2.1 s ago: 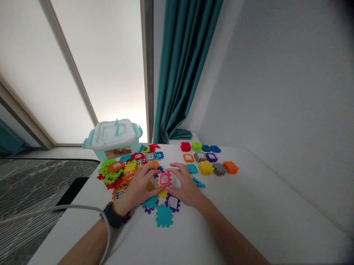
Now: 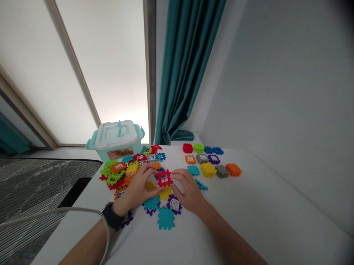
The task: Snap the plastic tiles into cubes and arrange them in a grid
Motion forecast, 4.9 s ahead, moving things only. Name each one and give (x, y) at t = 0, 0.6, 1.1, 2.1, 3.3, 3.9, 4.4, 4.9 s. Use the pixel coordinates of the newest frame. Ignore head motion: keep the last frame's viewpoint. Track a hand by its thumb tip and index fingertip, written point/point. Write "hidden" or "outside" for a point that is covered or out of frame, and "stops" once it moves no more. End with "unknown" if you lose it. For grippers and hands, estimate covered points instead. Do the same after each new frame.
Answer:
red window-grid tile: (164, 179) (166, 181) (171, 176) (189, 146) stops
left hand: (161, 187)/(158, 177) (163, 189)/(160, 176) (168, 183)/(165, 173) (177, 174)/(178, 170) (176, 174)/(178, 171) (176, 174)/(178, 171) (164, 162)/(165, 161) (145, 168)/(147, 168)
right hand: (173, 185)/(168, 180) (168, 189)/(166, 176) (173, 183)/(170, 174) (192, 150)/(191, 147) (190, 149)/(188, 147) (188, 153)/(185, 151) (177, 170)/(173, 168) (160, 176)/(157, 171)

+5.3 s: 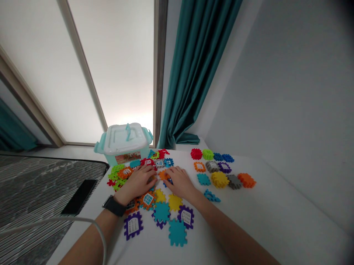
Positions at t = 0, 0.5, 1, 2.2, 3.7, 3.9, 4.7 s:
solid orange tile: (164, 175) (167, 176) (174, 185) (178, 184) (180, 186) (180, 186) (176, 185)
left hand: (155, 179)/(156, 178) (158, 182)/(160, 176) (169, 193)/(172, 178) (173, 193)/(173, 178) (172, 187)/(173, 184) (174, 196)/(176, 178) (171, 193)/(173, 181)
right hand: (164, 180)/(165, 177) (167, 183)/(167, 174) (181, 195)/(171, 185) (182, 194)/(182, 177) (187, 184)/(186, 188) (187, 183)/(186, 187) (186, 192)/(180, 189)

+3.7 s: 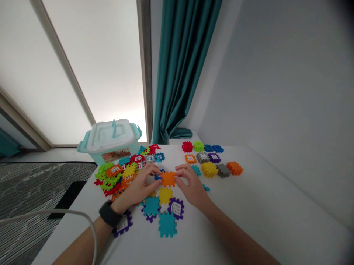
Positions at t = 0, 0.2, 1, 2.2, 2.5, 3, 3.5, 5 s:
solid orange tile: (168, 179) (169, 178) (165, 179) (168, 179) (171, 179) (185, 177) (213, 179) (235, 166)
left hand: (161, 180)/(162, 177) (163, 189)/(164, 171) (160, 187)/(161, 175) (167, 188)/(164, 175) (168, 188)/(167, 174) (184, 188)/(178, 174) (212, 191)/(208, 177) (210, 182)/(213, 178)
right hand: (176, 177)/(175, 180) (175, 176)/(175, 179) (175, 184)/(168, 182) (170, 187)/(168, 173) (174, 187)/(171, 175) (187, 185)/(186, 176) (218, 189)/(214, 179) (240, 171)/(236, 166)

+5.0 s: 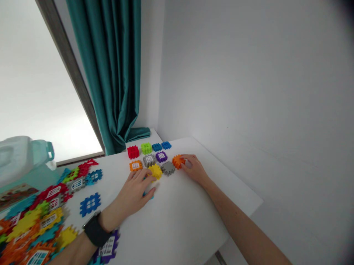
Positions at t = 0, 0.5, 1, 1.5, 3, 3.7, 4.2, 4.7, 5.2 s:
red window-grid tile: (54, 192) (54, 192) (54, 192) (54, 192) (54, 192) (73, 200) (70, 207) (73, 225) (74, 216)
white window insert: (54, 191) (54, 191) (54, 191) (54, 191) (54, 191) (72, 200) (67, 209) (68, 228) (67, 220)
left hand: (153, 188)/(155, 182) (153, 190)/(156, 183) (152, 191)/(155, 185) (123, 198)/(127, 193) (37, 211)/(43, 206) (56, 213)/(63, 204) (63, 220)/(65, 198) (76, 236)/(78, 211) (79, 225)/(72, 208)
right hand: (182, 164)/(179, 160) (182, 164)/(180, 160) (177, 171)/(173, 166) (148, 182)/(141, 181) (79, 196)/(62, 195) (86, 203)/(77, 199) (89, 209)/(70, 209) (97, 225)/(73, 228) (87, 221)/(82, 211)

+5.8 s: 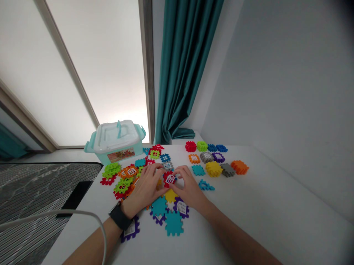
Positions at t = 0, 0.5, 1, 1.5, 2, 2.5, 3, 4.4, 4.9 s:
red window-grid tile: (169, 179) (160, 169) (164, 171) (168, 175) (169, 177) (172, 179) (167, 172) (170, 175) (168, 180)
left hand: (167, 188)/(167, 174) (159, 176)/(157, 164) (161, 179)/(161, 165) (166, 184)/(165, 167) (160, 178)/(163, 177) (165, 187)/(167, 171) (162, 179)/(162, 167) (162, 181)/(163, 176) (158, 180)/(163, 177)
right hand: (173, 184)/(172, 177) (174, 180)/(175, 183) (175, 181)/(172, 177) (173, 184)/(170, 176) (176, 180)/(172, 179) (178, 174)/(177, 180) (173, 185)/(170, 172) (175, 184)/(171, 174) (175, 187)/(170, 172)

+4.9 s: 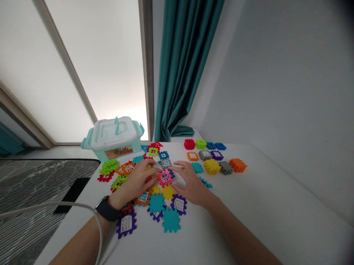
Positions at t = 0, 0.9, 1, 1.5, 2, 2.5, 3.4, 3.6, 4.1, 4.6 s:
red window-grid tile: (165, 177) (169, 172) (168, 172) (164, 170) (167, 176) (167, 175) (181, 164) (188, 162) (191, 157) (191, 141)
left hand: (156, 177)/(161, 174) (162, 179)/(159, 174) (162, 179)/(159, 173) (155, 173)/(156, 169) (157, 177)/(161, 172) (163, 182)/(162, 170) (177, 170)/(175, 161) (185, 169)/(182, 160) (187, 165)/(183, 156) (179, 170)/(180, 167)
right hand: (173, 184)/(168, 169) (171, 180)/(173, 168) (170, 180)/(173, 168) (171, 180)/(170, 168) (170, 183)/(166, 172) (171, 182)/(166, 173) (184, 171)/(181, 164) (190, 169)/(187, 162) (194, 163)/(191, 157) (195, 146)/(195, 144)

